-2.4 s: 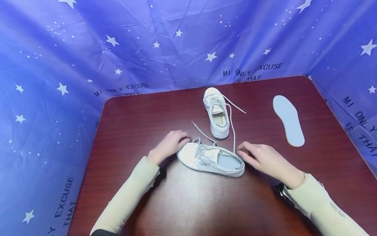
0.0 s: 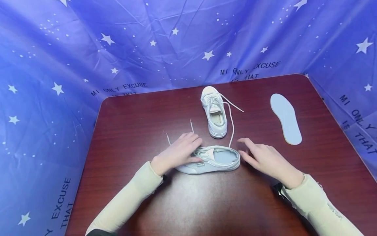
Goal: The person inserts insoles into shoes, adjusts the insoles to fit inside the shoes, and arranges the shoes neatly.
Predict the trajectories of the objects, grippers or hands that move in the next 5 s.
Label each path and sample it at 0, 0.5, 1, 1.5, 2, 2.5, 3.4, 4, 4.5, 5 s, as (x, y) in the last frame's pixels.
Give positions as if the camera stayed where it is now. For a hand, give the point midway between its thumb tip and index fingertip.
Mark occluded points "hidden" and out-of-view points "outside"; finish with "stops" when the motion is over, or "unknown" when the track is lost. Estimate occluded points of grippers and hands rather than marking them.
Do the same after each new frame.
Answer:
white lace-up sneaker: (208, 161) (207, 161) (209, 161) (199, 156) (178, 121) (172, 118) (164, 113) stops
left hand: (206, 156) (210, 153) (218, 164) (203, 154) (177, 114) unknown
right hand: (245, 148) (245, 147) (246, 149) (248, 149) (249, 147) (251, 149) (249, 152) (243, 145) (234, 135) (234, 136)

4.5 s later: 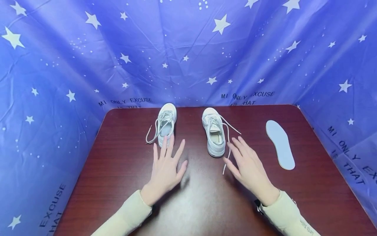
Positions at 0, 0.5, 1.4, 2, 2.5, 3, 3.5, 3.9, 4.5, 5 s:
white lace-up sneaker: (214, 132) (214, 132) (213, 132) (212, 142) (210, 164) (209, 174) (210, 175) (210, 172) (206, 163) (206, 162)
left hand: (190, 152) (192, 157) (185, 170) (187, 170) (188, 168) (189, 168) (193, 170) (194, 169) (206, 167) (206, 166)
right hand: (233, 151) (232, 152) (223, 127) (224, 130) (221, 151) (219, 166) (240, 165) (240, 164) (241, 149) (242, 139)

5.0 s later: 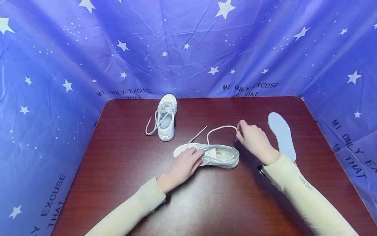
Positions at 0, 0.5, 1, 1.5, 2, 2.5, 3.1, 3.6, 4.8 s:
left hand: (207, 160) (205, 164) (219, 160) (213, 161) (196, 159) (201, 158) (204, 158) (199, 158) (209, 159)
right hand: (244, 132) (245, 140) (242, 155) (242, 160) (245, 161) (244, 162) (245, 161) (246, 160) (287, 129)

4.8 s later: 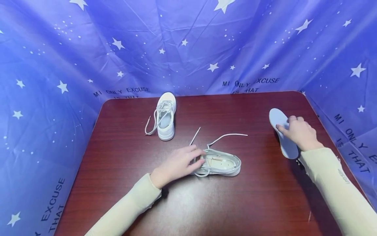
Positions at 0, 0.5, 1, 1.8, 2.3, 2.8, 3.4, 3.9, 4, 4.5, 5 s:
light gray insole: (285, 134) (284, 134) (283, 136) (284, 135) (283, 134) (282, 133) (281, 139) (279, 142) (279, 142) (274, 146) (265, 156)
left hand: (210, 159) (206, 153) (200, 153) (201, 154) (202, 154) (203, 156) (216, 160) (215, 160) (214, 160) (214, 160) (212, 164)
right hand: (289, 126) (290, 128) (290, 130) (286, 131) (283, 128) (281, 130) (276, 136) (273, 139) (272, 140) (266, 143) (255, 154)

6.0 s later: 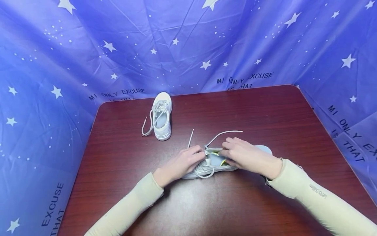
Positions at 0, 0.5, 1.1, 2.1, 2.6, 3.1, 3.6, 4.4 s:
light gray insole: (235, 156) (231, 157) (232, 156) (225, 159) (220, 160) stops
right hand: (231, 158) (227, 159) (245, 156) (241, 160) (237, 162) (234, 161) (244, 159) (242, 156)

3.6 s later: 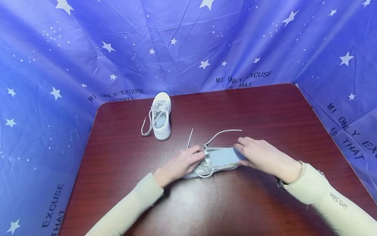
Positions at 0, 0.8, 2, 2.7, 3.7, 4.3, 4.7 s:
right hand: (243, 158) (241, 155) (233, 157) (232, 157) (232, 156) (237, 150) (243, 157)

